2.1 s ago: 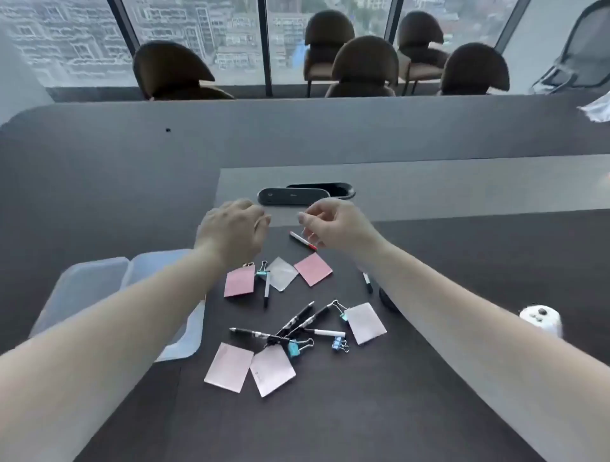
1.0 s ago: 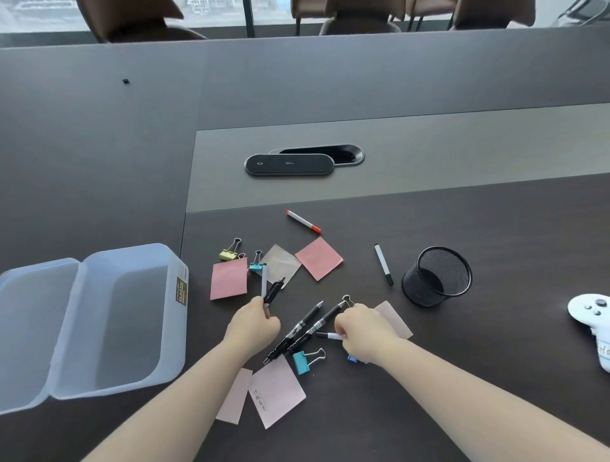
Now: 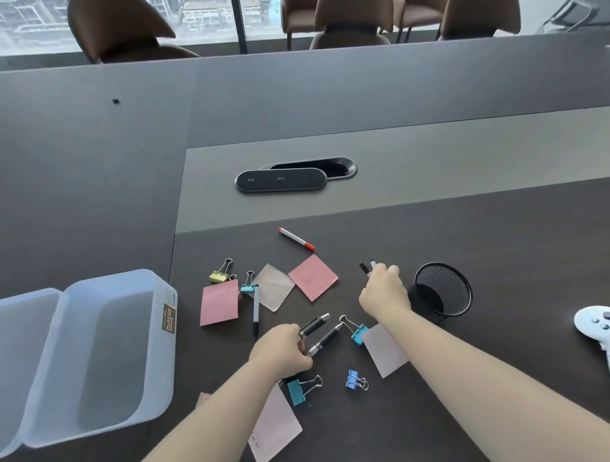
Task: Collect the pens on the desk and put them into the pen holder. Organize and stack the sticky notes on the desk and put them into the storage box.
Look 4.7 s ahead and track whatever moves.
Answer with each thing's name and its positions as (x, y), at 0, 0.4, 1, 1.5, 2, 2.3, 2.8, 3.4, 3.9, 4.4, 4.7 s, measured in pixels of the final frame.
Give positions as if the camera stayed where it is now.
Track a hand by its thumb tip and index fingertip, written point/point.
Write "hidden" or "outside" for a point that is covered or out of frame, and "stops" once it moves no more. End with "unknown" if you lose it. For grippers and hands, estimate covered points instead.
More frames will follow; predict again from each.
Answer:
black pen: (310, 327) (265, 290) (167, 255) (172, 251) (210, 246) (320, 215) (488, 221) hidden hidden hidden hidden
black pen: (315, 325) (272, 292) (183, 264) (190, 258) (220, 251) (306, 222) (444, 228) hidden hidden hidden hidden
black pen: (318, 346) (276, 290) (189, 261) (195, 255) (226, 248) (310, 219) (447, 227) hidden hidden hidden hidden
white marker with black cap: (366, 270) (360, 258) hidden hidden hidden hidden hidden hidden hidden hidden hidden
gray marker with black cap: (375, 267) (364, 257) hidden hidden hidden hidden hidden hidden hidden hidden hidden
white marker with red cap: (296, 238) (296, 238) (286, 232) (291, 245) (296, 261) (399, 231) (483, 250) hidden hidden hidden hidden
gray marker with black cap: (255, 311) (255, 311) (255, 311) (255, 311) (293, 256) hidden hidden hidden hidden hidden hidden
left hand: (310, 357)/(299, 349) (270, 311)/(263, 316) (198, 271)/(189, 289) (203, 264)/(194, 282) (234, 254)/(220, 279) (328, 229)/(316, 244) (463, 229)/(456, 252) (450, 240)/(438, 246) (394, 202)/(396, 211) (227, 267)/(229, 274) (201, 295)/(192, 294)
right hand: (374, 288)/(378, 274) (367, 272)/(370, 269) (292, 239)/(296, 235) (259, 285)/(263, 285) (293, 270)/(297, 272) (377, 220)/(388, 237) (461, 231)/(469, 249) (453, 244)/(458, 236) (464, 231)/(454, 228) (347, 225)/(343, 228) (315, 261)/(319, 260)

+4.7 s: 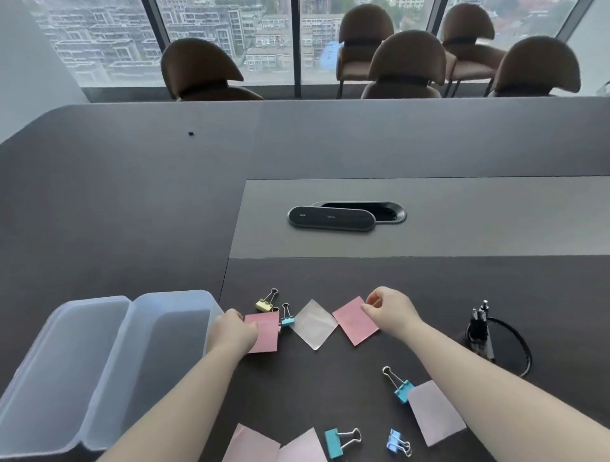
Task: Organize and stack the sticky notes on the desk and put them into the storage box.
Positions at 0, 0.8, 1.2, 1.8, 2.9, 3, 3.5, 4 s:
dark pink sticky note: (261, 332) (270, 332) (259, 327) (248, 333) outside outside outside outside
dark pink sticky note: (356, 321) (355, 321) (328, 312) (317, 333) (368, 378) (365, 380) (418, 409) (418, 412)
pale translucent sticky note: (314, 324) (314, 324) (314, 324) (311, 311) (371, 346) (371, 348) (426, 376) (432, 378)
light pink sticky note: (251, 446) (251, 446) (251, 446) (251, 446) outside outside (268, 447) (307, 444)
left hand: (249, 322)/(239, 319) (267, 318)/(251, 318) (254, 309)/(243, 306) (244, 314)/(240, 311) outside outside (274, 442)/(255, 436) (308, 459)/(284, 453)
right hand: (363, 304)/(367, 304) (349, 322)/(368, 312) (325, 308)/(331, 307) (322, 327)/(325, 323) (365, 375)/(360, 357) (366, 382)/(363, 364) (411, 417)/(415, 400) (417, 407)/(441, 382)

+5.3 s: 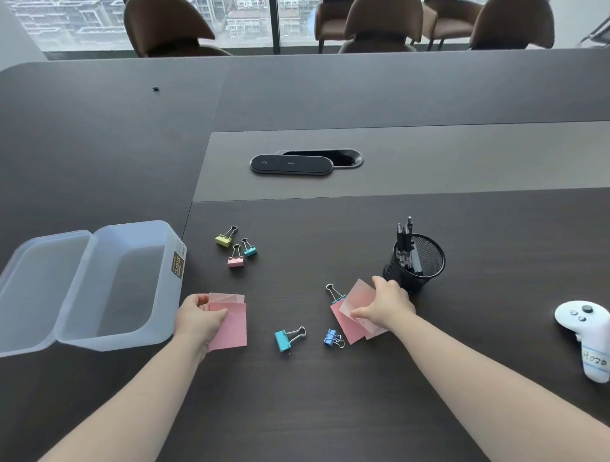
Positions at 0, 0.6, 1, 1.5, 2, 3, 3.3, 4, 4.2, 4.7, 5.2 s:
dark pink sticky note: (228, 326) (227, 312) (262, 271) (279, 277) (283, 268) (281, 253) (276, 247) (273, 263) (268, 264) (258, 273) (257, 274)
dark pink sticky note: (352, 321) (347, 331) (295, 271) hidden hidden hidden hidden hidden hidden hidden hidden
pale translucent sticky note: (361, 305) (355, 324) (303, 273) (284, 273) hidden hidden hidden hidden hidden hidden hidden
light pink sticky note: (227, 300) (225, 287) (262, 257) hidden hidden hidden hidden hidden hidden hidden hidden
light pink sticky note with writing: (226, 298) (225, 285) hidden hidden hidden hidden hidden hidden hidden hidden hidden
light pink sticky note: (370, 319) (370, 319) (370, 319) (370, 319) (370, 319) (370, 319) (370, 319) (353, 301) (300, 276) (265, 266) (256, 277)
left hand: (226, 309)/(213, 297) (225, 295)/(220, 289) (258, 267)/(262, 255) (281, 283)/(286, 262) (276, 271)/(280, 261) (274, 258)/(279, 254) (264, 256)/(272, 254) (262, 269)/(269, 268) (257, 274)/(265, 271) (253, 280)/(258, 273) (255, 281)/(256, 274)
right hand: (349, 311)/(373, 286) (347, 312)/(358, 309) (303, 255)/(306, 260) (288, 265)/(291, 256) (300, 269)/(291, 255) (300, 258)/(291, 252) (345, 276)/(354, 264) (346, 290)/(352, 293) (287, 273)/(301, 273) (248, 277)/(267, 260) (273, 285)/(265, 254)

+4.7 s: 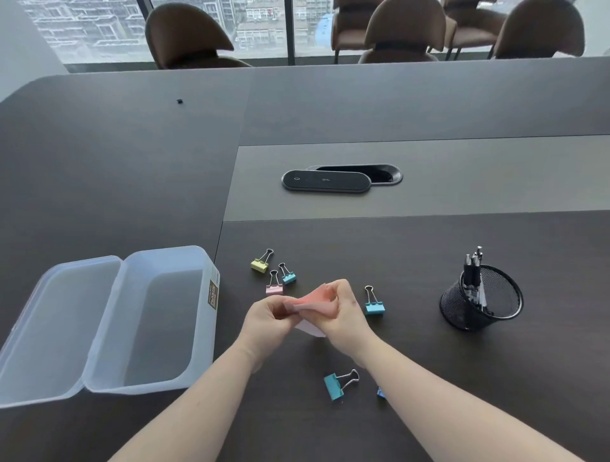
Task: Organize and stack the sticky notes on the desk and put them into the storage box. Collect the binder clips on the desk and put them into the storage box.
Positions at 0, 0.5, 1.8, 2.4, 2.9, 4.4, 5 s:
dark pink sticky note: (307, 309) (303, 309) (287, 283) (162, 238) (171, 289) stops
light pink sticky note: (315, 302) (302, 309) (282, 283) (140, 237) (162, 286) (173, 290) (173, 290)
light blue binder clip: (375, 306) (375, 306) (375, 306) hidden hidden (371, 303) (390, 297)
left hand: (300, 316)/(306, 308) (300, 316)/(302, 308) (274, 291)/(283, 281) (143, 243)/(145, 242) (139, 286)/(149, 283) (261, 261)/(270, 251) (298, 268)/(280, 267)
right hand: (296, 314)/(317, 294) (320, 320)/(310, 284) (309, 291)/(292, 278) (183, 234)/(175, 227) (252, 237)/(247, 234) (365, 303)/(373, 290) (393, 306)/(392, 303)

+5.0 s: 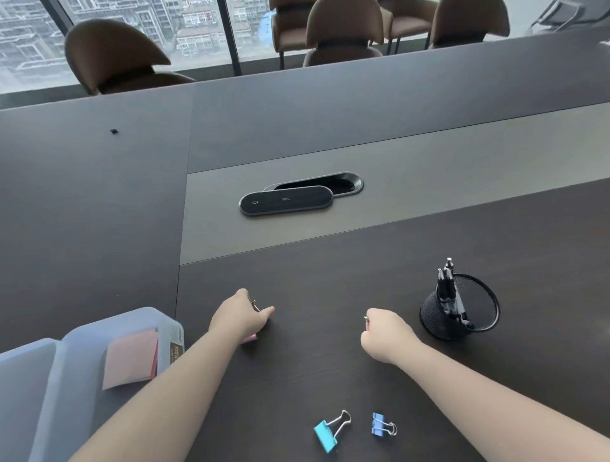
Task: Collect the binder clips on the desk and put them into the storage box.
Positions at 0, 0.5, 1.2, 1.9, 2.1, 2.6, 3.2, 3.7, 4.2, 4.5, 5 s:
small teal binder clip: (255, 308) hidden hidden hidden hidden hidden hidden hidden hidden outside outside
pink binder clip: (250, 337) (249, 332) (249, 325) hidden hidden hidden hidden hidden hidden (101, 453) (101, 453)
light blue binder clip: (368, 322) (377, 354) hidden hidden hidden hidden hidden hidden hidden (140, 419) (140, 419)
small blue binder clip: (381, 425) (381, 425) (392, 419) hidden hidden hidden hidden hidden hidden hidden (140, 398)
large teal binder clip: (328, 435) (328, 435) (328, 435) (328, 435) (328, 435) (328, 435) (311, 402) (115, 394) (110, 406) (103, 411) (103, 412)
left hand: (268, 305)/(248, 308) (250, 315)/(246, 314) (256, 328)/(228, 330) (259, 355)/(255, 357) (270, 378)/(268, 387) (256, 400)/(251, 419) (213, 386)/(210, 408) (55, 443)/(61, 445) (73, 438)/(72, 443) (89, 429)/(76, 431) outside
right hand: (373, 331)/(371, 331) (380, 360)/(375, 361) (396, 413)/(381, 395) (377, 377)/(369, 382) (371, 368)/(370, 374) (331, 403)/(335, 405) (306, 413)/(321, 393) (104, 416)/(124, 392) (112, 403)/(127, 375) (135, 390)/(132, 399) (158, 336)/(161, 339)

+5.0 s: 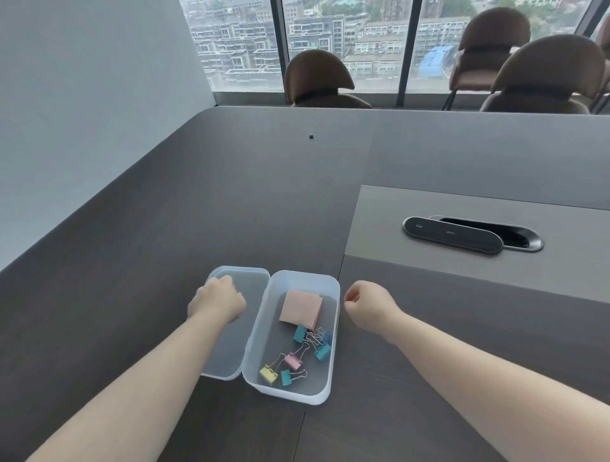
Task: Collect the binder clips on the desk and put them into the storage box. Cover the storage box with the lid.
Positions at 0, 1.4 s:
translucent storage box lid: (229, 322) (291, 324)
left hand: (232, 292)/(226, 289) (327, 295)/(319, 296)
right hand: (352, 301)/(347, 304) (378, 327)/(361, 321)

